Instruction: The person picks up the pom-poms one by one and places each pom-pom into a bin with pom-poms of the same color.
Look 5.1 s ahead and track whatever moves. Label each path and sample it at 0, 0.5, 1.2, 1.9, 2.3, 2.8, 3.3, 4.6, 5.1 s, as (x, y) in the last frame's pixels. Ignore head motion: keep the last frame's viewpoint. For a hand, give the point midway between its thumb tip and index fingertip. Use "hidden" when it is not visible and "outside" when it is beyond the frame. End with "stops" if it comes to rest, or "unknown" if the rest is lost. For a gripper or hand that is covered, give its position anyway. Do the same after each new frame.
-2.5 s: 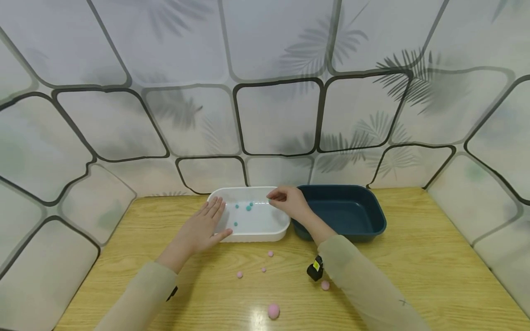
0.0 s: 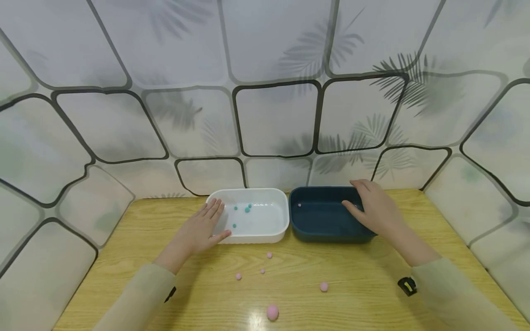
right hand: (347, 193) (356, 202) (354, 206) unknown

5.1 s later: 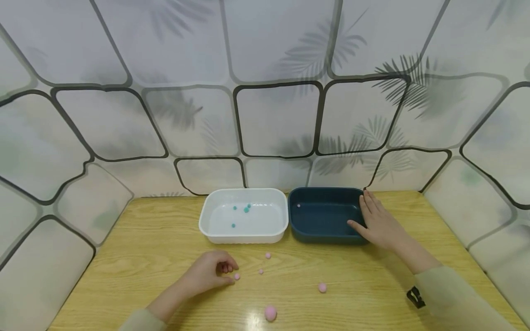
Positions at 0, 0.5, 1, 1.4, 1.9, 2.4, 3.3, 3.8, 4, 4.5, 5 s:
small pink pom-pom: (237, 276) (237, 275) (237, 274) (243, 268) (261, 250) (285, 224) (296, 205) (295, 201) (294, 200) (319, 205) (319, 205)
left hand: (237, 275) (239, 276) (239, 275) (245, 269) (264, 250) (287, 224) (298, 205) (296, 202) stops

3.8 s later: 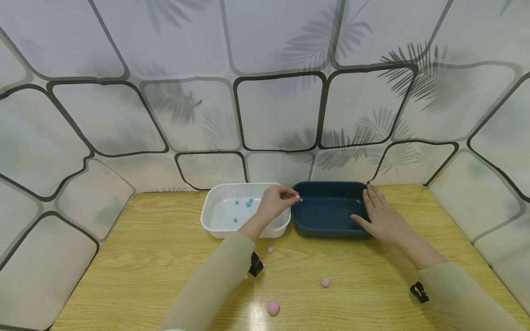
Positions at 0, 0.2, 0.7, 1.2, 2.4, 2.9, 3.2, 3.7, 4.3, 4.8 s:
small pink pom-pom: (297, 197) (297, 196) (323, 201) stops
left hand: (299, 197) (298, 196) (297, 194) (295, 197) (284, 223) (272, 242) (269, 249) (266, 256) (265, 265) (265, 265)

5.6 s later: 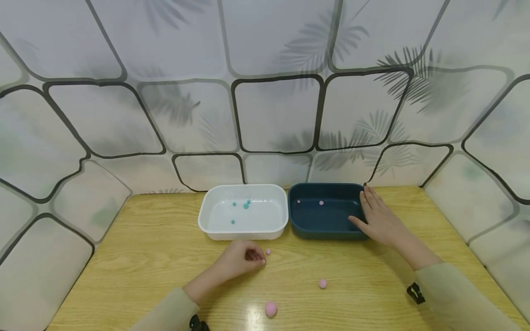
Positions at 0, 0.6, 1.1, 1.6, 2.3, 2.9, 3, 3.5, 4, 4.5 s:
tiny pink pom-pom: (263, 261) (277, 256) (293, 234) (297, 211) (298, 200) (298, 196) (298, 196) (318, 201) stops
left hand: (265, 263) (278, 256) (295, 234) (299, 211) (300, 199) (299, 196) (299, 196) (298, 196) (297, 200) (296, 209)

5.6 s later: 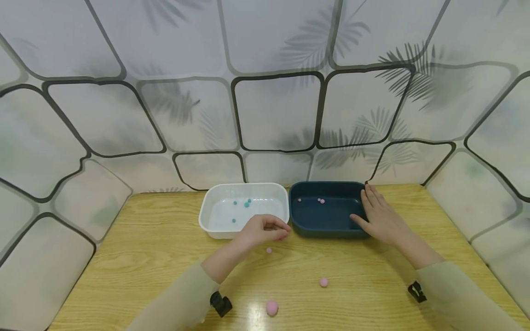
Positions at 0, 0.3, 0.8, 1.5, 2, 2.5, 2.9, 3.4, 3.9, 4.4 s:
small pink pom-pom: (269, 250) (269, 250) (269, 250) (269, 250) (272, 255) (275, 257) (276, 257) (284, 257) (294, 243) (299, 220)
left hand: (287, 232) (283, 239) (274, 246) (270, 248) (273, 254) (275, 258) (277, 258) (286, 256) (295, 243) (300, 220)

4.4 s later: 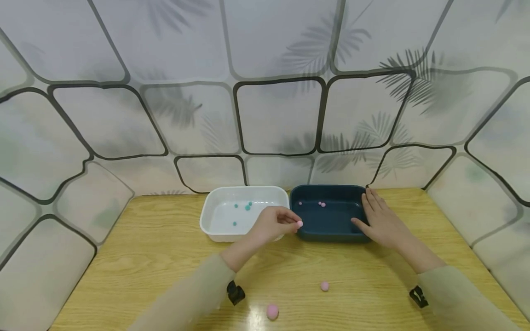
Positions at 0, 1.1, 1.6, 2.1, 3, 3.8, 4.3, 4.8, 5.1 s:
small pink pom-pom: (300, 223) (299, 199) (300, 198) (301, 197) (317, 211) stops
left hand: (301, 224) (301, 198) (302, 198) (301, 196) (299, 200) (297, 220) (295, 240) (286, 255) (282, 265)

